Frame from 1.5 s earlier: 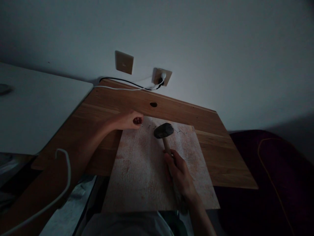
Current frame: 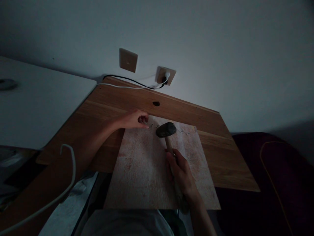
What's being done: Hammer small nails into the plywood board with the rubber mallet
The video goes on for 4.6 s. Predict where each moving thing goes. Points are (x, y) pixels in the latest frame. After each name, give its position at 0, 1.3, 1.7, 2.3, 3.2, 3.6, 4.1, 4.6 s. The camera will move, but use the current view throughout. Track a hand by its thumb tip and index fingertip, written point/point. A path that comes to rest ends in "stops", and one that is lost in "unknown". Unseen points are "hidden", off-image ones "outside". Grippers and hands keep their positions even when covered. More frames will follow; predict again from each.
black rubber mallet with pale handle: (170, 148) (155, 136) (163, 145) (159, 139) (186, 169) (243, 157) stops
square plywood board: (162, 160) (162, 160) (162, 160) (162, 160) (162, 160) (162, 160) (162, 160) (171, 159)
small metal nail: (148, 126) hidden (147, 123) (150, 124) (156, 124) stops
left hand: (148, 128)/(146, 124) (145, 132)/(152, 118) (146, 125)/(144, 125) unknown
right hand: (167, 152)/(164, 155) (152, 140)/(150, 142) (160, 151)/(156, 149) (157, 146)/(153, 146) (189, 167)/(176, 164) (187, 185)/(178, 175) (166, 211)/(173, 181) (179, 198)/(181, 177)

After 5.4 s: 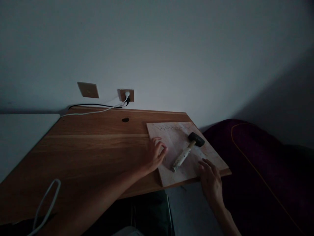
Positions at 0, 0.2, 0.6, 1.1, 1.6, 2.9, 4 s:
square plywood board: (180, 149) (180, 149) (179, 148) (178, 147) (171, 150) (124, 167) (124, 167)
left hand: (166, 149)/(165, 147) (158, 152)/(162, 146) (164, 153)/(167, 151) (172, 159)/(171, 149) (164, 156)/(164, 148) (116, 143)/(118, 135) (122, 134)/(124, 133)
right hand: (200, 167)/(197, 163) (204, 160)/(203, 158) (199, 156)/(199, 152) (208, 153)/(210, 149) (202, 156)/(205, 154) (143, 174)/(138, 172) (142, 137)/(143, 137)

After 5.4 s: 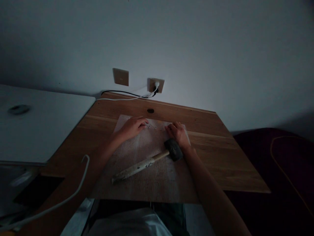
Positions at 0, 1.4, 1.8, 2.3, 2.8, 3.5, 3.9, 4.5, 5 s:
left hand: (144, 126)/(148, 125) (150, 127)/(150, 128) (140, 127)/(145, 125) (137, 126)/(143, 125) (141, 124)/(142, 125) (137, 125)/(133, 126) (134, 124)/(132, 127) (143, 123)/(135, 130) (147, 127)/(135, 131)

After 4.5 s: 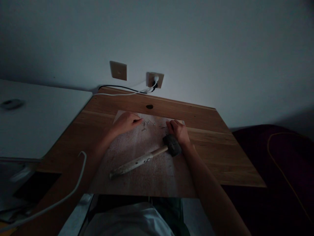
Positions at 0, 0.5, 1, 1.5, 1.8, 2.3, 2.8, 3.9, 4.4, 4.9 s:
square plywood board: (148, 150) (148, 150) (148, 150) (148, 150) (148, 150) (148, 150) (148, 150) (148, 150) (148, 150) (135, 147)
left hand: (141, 119)/(133, 126) (145, 123)/(133, 127) (143, 119)/(132, 126) (143, 120)/(132, 127) (143, 121)/(132, 127) (143, 121)/(133, 127) (143, 121)/(133, 128) (142, 122)/(135, 127) (140, 136)/(141, 129) (105, 169)/(103, 146)
right hand: (167, 122)/(167, 128) (166, 122)/(168, 129) (158, 123)/(163, 128) (158, 125)/(157, 127) (153, 122)/(157, 126) (153, 125)/(154, 126) (146, 121)/(150, 123) (184, 134)/(183, 132) (194, 159)/(193, 151) (176, 154)/(175, 147)

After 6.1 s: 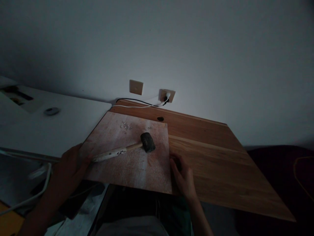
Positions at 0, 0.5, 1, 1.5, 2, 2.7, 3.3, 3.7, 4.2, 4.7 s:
square plywood board: (130, 148) (131, 148) (147, 152) (175, 165) stops
left hand: (87, 162)/(82, 140) (88, 153)/(90, 143) unknown
right hand: (172, 160)/(168, 156) (171, 161)/(168, 155) (189, 163)/(187, 157) (221, 174)/(219, 170) (200, 161)/(199, 156) (191, 164)/(195, 152) (192, 163)/(195, 152) (194, 163)/(197, 153) (188, 140)/(184, 135) (187, 143)/(184, 137)

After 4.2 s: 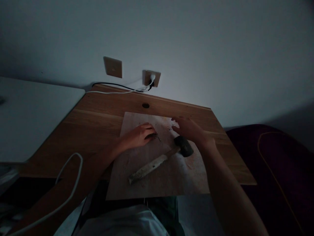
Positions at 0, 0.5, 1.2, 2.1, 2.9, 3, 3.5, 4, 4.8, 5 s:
black rubber mallet with pale handle: (167, 156) (167, 156) (167, 156) (167, 156) (167, 156) (165, 156) (176, 160) (185, 161) stops
small metal nail: (171, 127) (171, 125) (170, 126) (158, 133) hidden hidden hidden hidden hidden hidden
right hand: (173, 127)/(170, 122) (172, 130)/(170, 124) (172, 128)/(170, 129) (162, 134)/(158, 132) (169, 169)/(165, 166) (171, 166)/(169, 167) (179, 167)/(181, 174) (190, 168)/(181, 161) (190, 169)/(187, 164) (190, 168)/(183, 164)

